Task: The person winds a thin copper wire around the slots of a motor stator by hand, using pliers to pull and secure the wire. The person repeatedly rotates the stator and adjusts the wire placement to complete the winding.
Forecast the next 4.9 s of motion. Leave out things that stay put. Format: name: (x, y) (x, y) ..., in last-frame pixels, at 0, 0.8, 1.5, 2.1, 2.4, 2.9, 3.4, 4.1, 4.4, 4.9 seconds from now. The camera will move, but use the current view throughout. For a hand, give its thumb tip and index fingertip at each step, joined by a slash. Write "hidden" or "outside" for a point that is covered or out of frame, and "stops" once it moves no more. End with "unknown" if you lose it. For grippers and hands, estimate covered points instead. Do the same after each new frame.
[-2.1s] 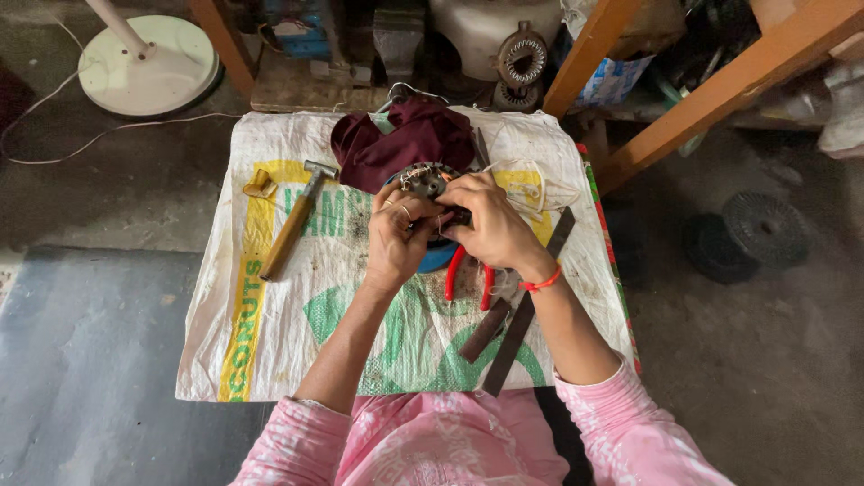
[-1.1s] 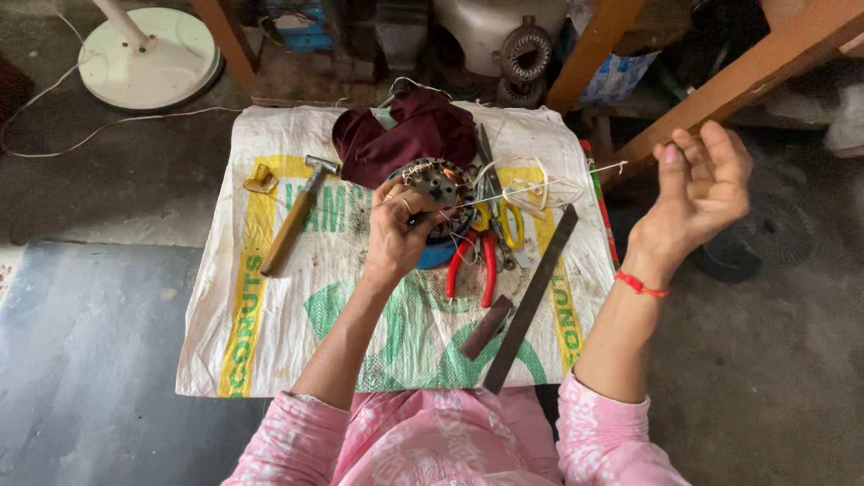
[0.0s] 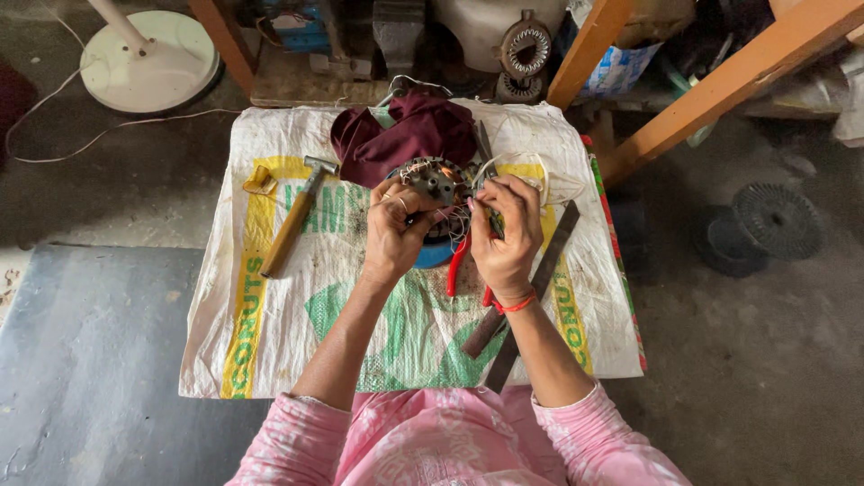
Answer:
thin white binding thread: (459, 229) (461, 233) (451, 232) (461, 236) (464, 243) (453, 230) (589, 230) (463, 223) (465, 229) (457, 200)
right hand: (477, 198)/(488, 183) (484, 198)/(492, 179) (465, 202)/(472, 182) (467, 222)/(459, 201) (472, 258)/(453, 210) (474, 229)/(462, 217) (795, 264)/(718, 240) (458, 243)/(491, 191) (453, 237)/(469, 223) (470, 196)/(457, 209)

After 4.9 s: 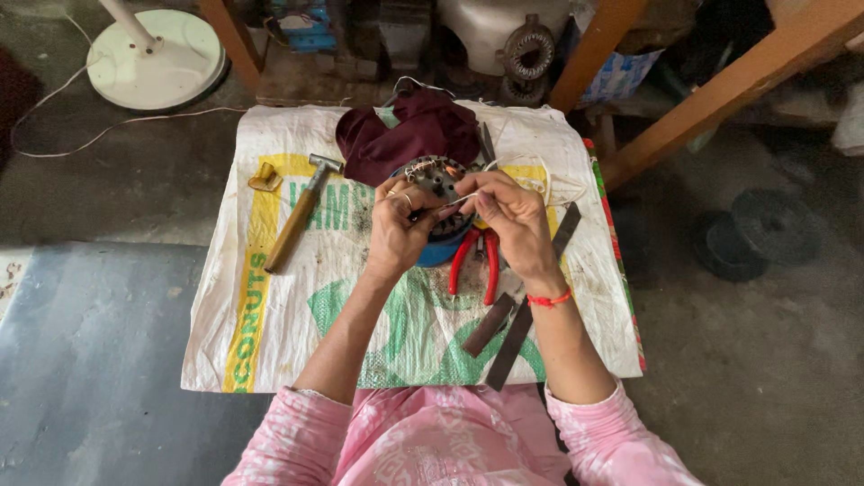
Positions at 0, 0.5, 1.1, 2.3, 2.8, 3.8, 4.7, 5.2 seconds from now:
thin white binding thread: (464, 198) (458, 205) (460, 206) (459, 209) (465, 214) (453, 239) (471, 197) (469, 195)
right hand: (478, 195)/(464, 208) (485, 151)/(477, 177) (468, 150)/(463, 179) (479, 151)/(476, 182) (499, 188)/(492, 212) (453, 282)/(452, 287) (457, 217)/(457, 204) (457, 217)/(458, 200)

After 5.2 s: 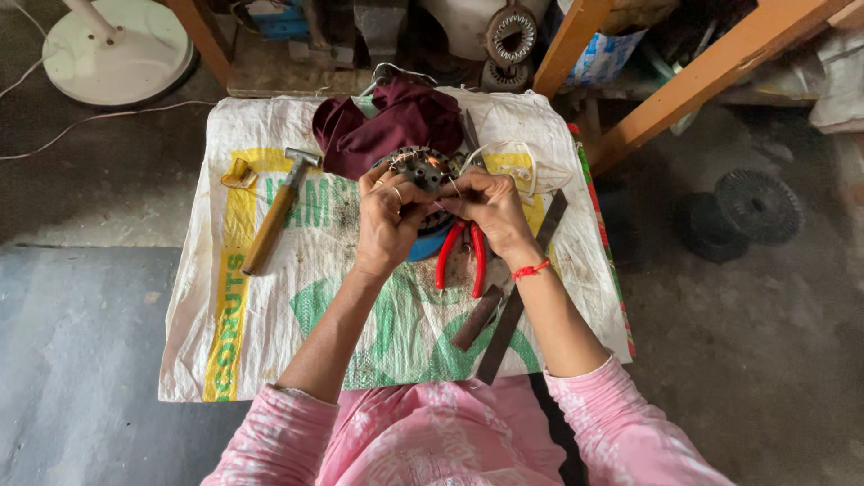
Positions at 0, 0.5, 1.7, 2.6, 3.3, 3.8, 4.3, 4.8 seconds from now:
thin white binding thread: (454, 186) (446, 186) (483, 271) (468, 224) (459, 214) stops
right hand: (442, 209)/(442, 192) (443, 206)/(440, 195) (517, 302)/(516, 283) (493, 251)/(492, 245) (472, 235)/(475, 229) (464, 238)/(465, 231) stops

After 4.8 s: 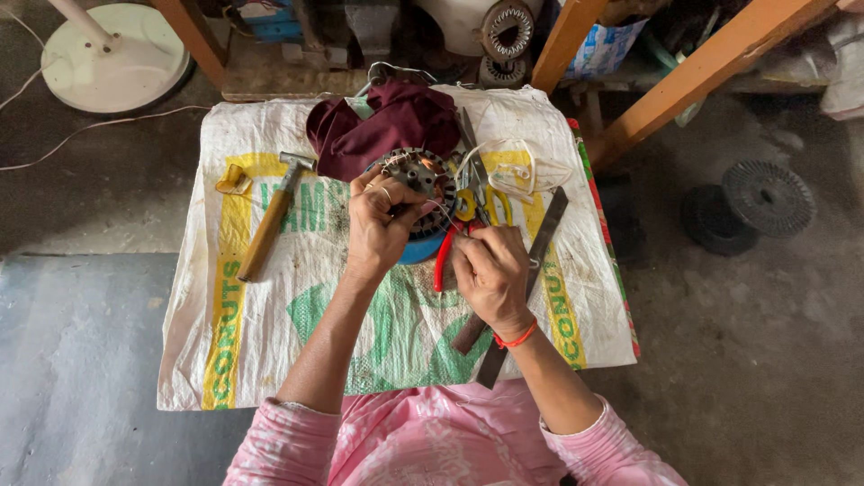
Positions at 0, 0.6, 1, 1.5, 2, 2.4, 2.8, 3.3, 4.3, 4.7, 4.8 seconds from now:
thin white binding thread: (450, 220) (442, 214) (438, 217) (476, 257) (485, 242) (482, 244) (464, 238) (461, 236) (456, 214) (495, 173) (490, 176)
right hand: (458, 244)/(459, 239) (439, 231)/(444, 232) (428, 223)/(448, 211) (435, 228)/(430, 175) (438, 235)/(435, 192) (440, 229)/(429, 188) (441, 228)/(431, 188) (448, 185)/(455, 174) (460, 143)/(467, 149) (613, 104)/(616, 110) (610, 111)/(612, 120)

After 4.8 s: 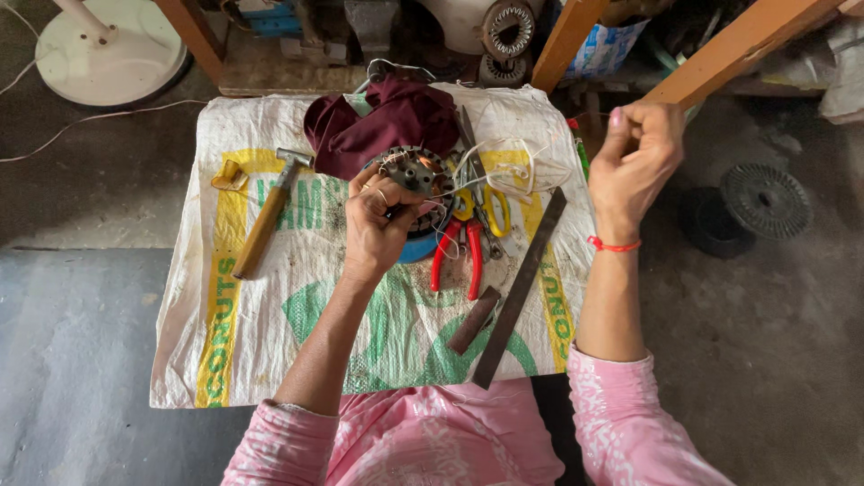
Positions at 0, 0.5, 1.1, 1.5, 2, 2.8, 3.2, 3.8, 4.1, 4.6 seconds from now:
thin white binding thread: (489, 175) (454, 220) (447, 230) (432, 212) (467, 195) (485, 191) (521, 174) (458, 217) (445, 215) (469, 177)
right hand: (612, 111)/(613, 120) (485, 165)/(490, 167) (443, 206)/(447, 206) (441, 207)/(439, 211) (455, 200)/(455, 172) (521, 175)/(520, 180) (628, 175)/(628, 175) (493, 236)/(504, 231) (443, 231)/(461, 204) (508, 161)/(494, 180)

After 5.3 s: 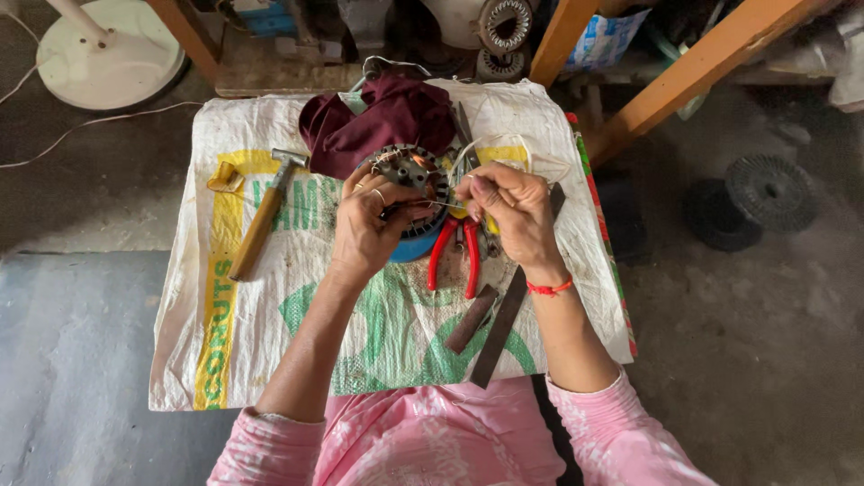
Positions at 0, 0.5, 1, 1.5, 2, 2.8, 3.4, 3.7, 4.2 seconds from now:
thin white binding thread: (448, 204) (433, 205) (427, 198) (423, 202) (424, 199) (426, 206) (426, 216) (425, 217) (445, 183)
left hand: (420, 210)/(421, 194) (429, 207)/(426, 194) (416, 211)/(418, 199) (412, 212)/(415, 204) (413, 209)/(412, 205) (410, 213)/(412, 207) (406, 202)/(413, 202) (400, 205)/(413, 204) (410, 207)/(410, 209)
right hand: (473, 186)/(460, 194) (446, 196)/(452, 201) (440, 207)/(435, 195) (439, 205)/(426, 196) (437, 206)/(433, 196) (436, 205)/(439, 194) (434, 221)/(442, 217) (432, 221)/(446, 218) (440, 203)/(456, 194)

